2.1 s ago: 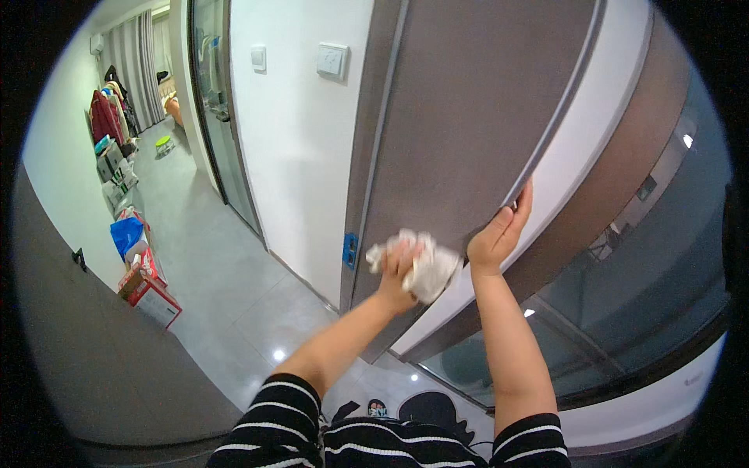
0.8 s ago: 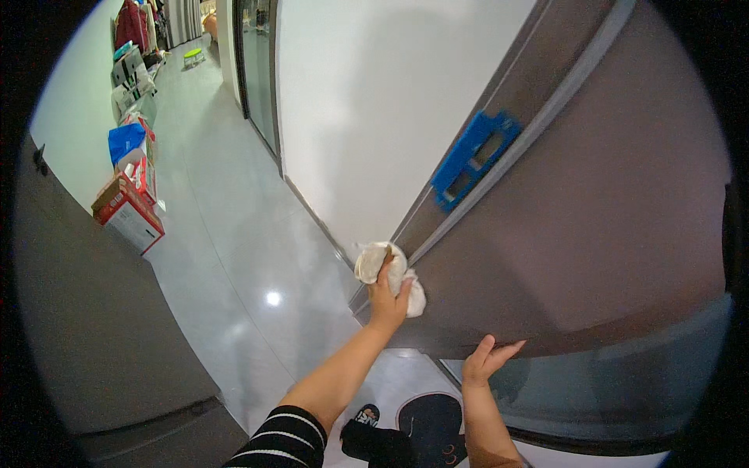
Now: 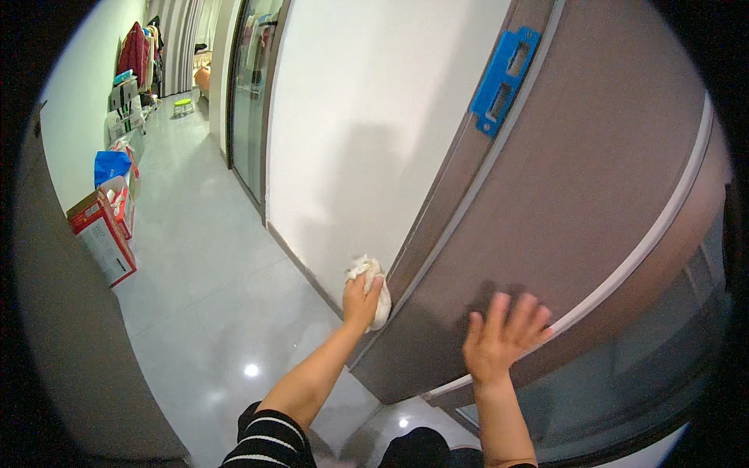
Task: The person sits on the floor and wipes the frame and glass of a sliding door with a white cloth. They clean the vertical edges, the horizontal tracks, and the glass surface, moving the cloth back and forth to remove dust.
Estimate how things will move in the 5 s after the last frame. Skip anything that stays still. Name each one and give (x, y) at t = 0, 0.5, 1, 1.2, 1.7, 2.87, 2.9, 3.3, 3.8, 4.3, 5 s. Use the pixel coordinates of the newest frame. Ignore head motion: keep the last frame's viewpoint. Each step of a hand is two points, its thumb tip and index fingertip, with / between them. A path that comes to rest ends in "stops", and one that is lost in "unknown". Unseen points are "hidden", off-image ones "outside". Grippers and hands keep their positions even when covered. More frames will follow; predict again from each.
white cleaning cloth: (371, 289) (413, 182) (360, 297) (446, 163) (416, 349) (607, 262) (594, 275) (517, 360) (709, 188) (542, 323) (423, 403)
left hand: (382, 280)/(371, 269) (425, 180)/(421, 172) (373, 293)/(363, 281) (479, 186)/(457, 144) (436, 343)/(427, 335) (605, 293)/(617, 268) (597, 301)/(609, 278) (496, 357)/(492, 330) (544, 316)/(543, 265) (477, 326)/(494, 303) (408, 344)/(418, 334)
right hand: (478, 316)/(502, 294) (461, 278)/(470, 249) (465, 285)/(460, 259) (482, 320)/(473, 299) (493, 343)/(504, 339) (533, 379)/(564, 370) (540, 378)/(569, 367) (530, 393)/(559, 350) unknown

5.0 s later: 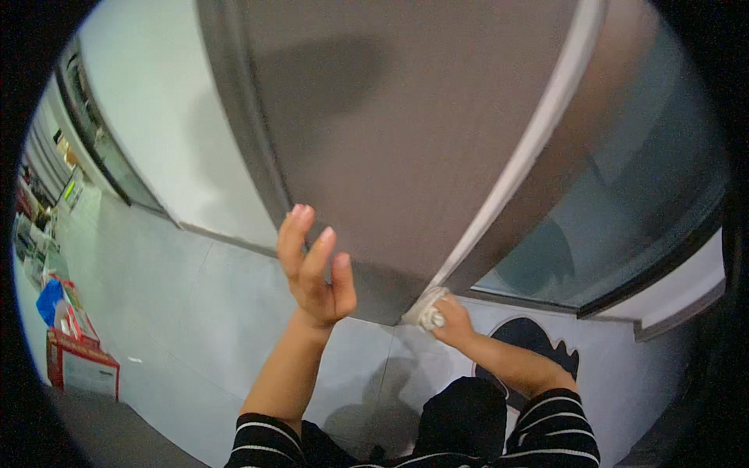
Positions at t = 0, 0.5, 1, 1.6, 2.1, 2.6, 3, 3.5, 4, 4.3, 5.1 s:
white cleaning cloth: (428, 310) (341, 265) (329, 8) (302, 246) (302, 245) (243, 238) (160, 51) (283, 251) (301, 266) (307, 262) (309, 254)
left hand: (333, 252)/(327, 229) (270, 228)/(281, 213) (240, 221)/(283, 213) (227, 224)/(277, 219) (211, 232)/(245, 216) (191, 260)/(231, 189) (163, 40)/(129, 44) (301, 248)/(273, 242) (303, 255)/(304, 251) (307, 256)/(310, 252) (302, 243)/(314, 240)
right hand: (425, 320)/(430, 304) (356, 296)/(343, 274) (359, 80)/(328, 12) (324, 272)/(311, 263) (295, 277)/(289, 258) (257, 228)/(235, 185) (338, 206)/(349, 155) (398, 218)/(441, 182) (339, 261)/(333, 239) (336, 260)/(334, 241) (339, 263)/(340, 237)

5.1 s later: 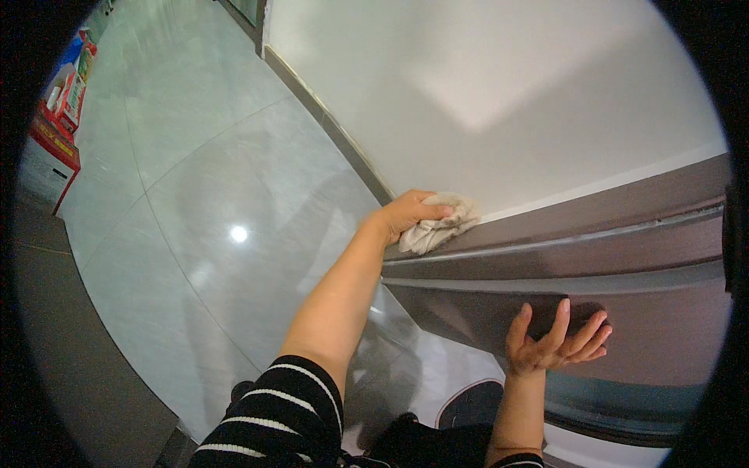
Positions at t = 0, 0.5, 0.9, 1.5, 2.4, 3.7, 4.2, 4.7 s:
white cleaning cloth: (440, 222) (404, 239) (506, 233) (571, 266) (682, 280) (546, 311) (661, 349) (483, 240)
left hand: (449, 210)/(452, 212) (417, 230)/(407, 230) (504, 264)/(514, 225) (551, 299)/(577, 257) (518, 210)/(489, 143) (507, 165)/(525, 156) (688, 339)/(707, 167) (477, 243)/(467, 210)
right hand: (529, 307)/(566, 299) (523, 307)/(556, 303) (530, 326)/(561, 328) (526, 372)/(601, 369) (649, 281)/(670, 278) (554, 315)/(577, 306) unknown

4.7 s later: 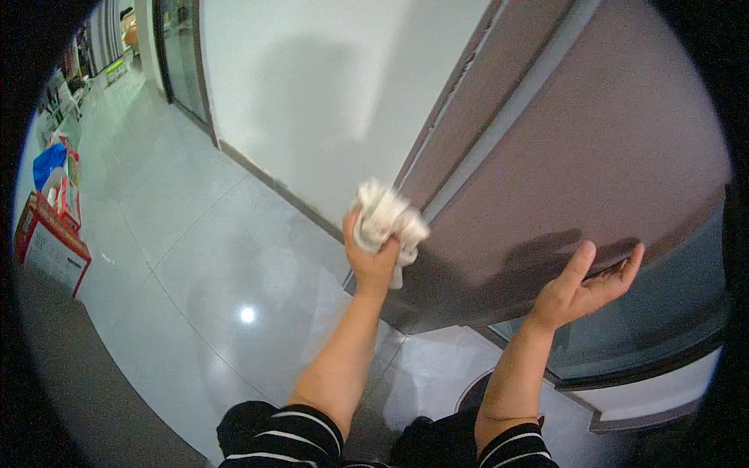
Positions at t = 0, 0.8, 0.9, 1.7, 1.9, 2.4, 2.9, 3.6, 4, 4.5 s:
white cleaning cloth: (389, 225) (364, 254) (384, 216) (350, 280) (370, 248) (455, 315) (544, 136) hidden (432, 260) (702, 197)
left hand: (386, 229)/(365, 206) (362, 255)/(353, 238) (381, 230)/(368, 198) (348, 272)/(344, 272) (378, 247)/(359, 241) (455, 331)/(458, 322) (550, 196)/(548, 160) (485, 255)/(476, 193) (381, 211)/(391, 199) (451, 237)/(412, 193)
right hand: (590, 248)/(637, 248) (586, 248)/(630, 246) (590, 248)/(631, 246) (580, 240)/(626, 240) (580, 245)/(625, 243) (576, 275)/(621, 259) (582, 305)/(626, 281) unknown

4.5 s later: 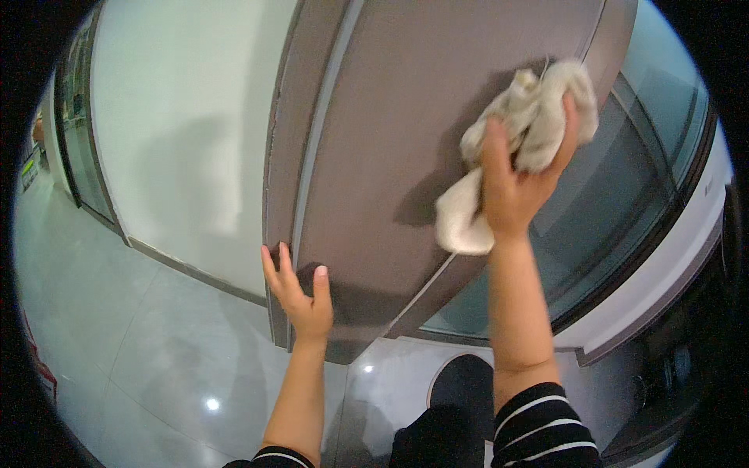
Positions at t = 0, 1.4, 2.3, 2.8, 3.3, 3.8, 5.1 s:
white cleaning cloth: (521, 138) (295, 317) (403, 337) (381, 323) (344, 357) (384, 324) (417, 304)
left hand: (321, 269)/(279, 245) (185, 279)/(193, 269) (359, 294)/(328, 262) (371, 336)/(360, 315) (386, 308)/(365, 277) (380, 304)/(366, 278) (377, 314)/(377, 289)
right hand: (486, 141)/(554, 110) (306, 346)/(299, 337) (396, 324)/(411, 292) (368, 338)/(384, 306) (348, 350)/(345, 348) (380, 328)/(390, 301) (411, 317)/(425, 282)

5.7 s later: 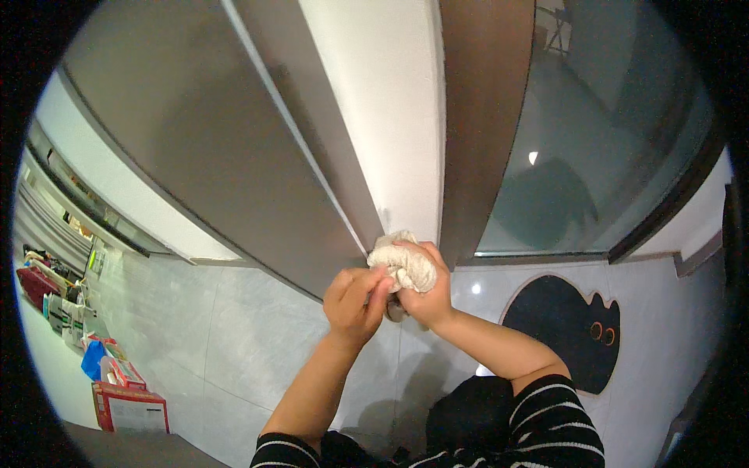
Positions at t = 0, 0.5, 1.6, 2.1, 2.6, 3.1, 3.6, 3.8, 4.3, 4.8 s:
white cleaning cloth: (403, 267) (384, 249) hidden (133, 66) (215, 161) hidden (230, 176) hidden (376, 302) (324, 214)
left hand: (387, 282)/(374, 264) (317, 250)/(271, 224) (329, 245)/(279, 220) (346, 253)/(313, 229) (299, 226)/(237, 217) (292, 230)/(233, 223) (250, 245)/(223, 240) (255, 248)/(222, 237) (232, 262)/(217, 237) (247, 250)/(223, 236)
right hand: (402, 281)/(397, 245) (366, 274)/(390, 228) unknown

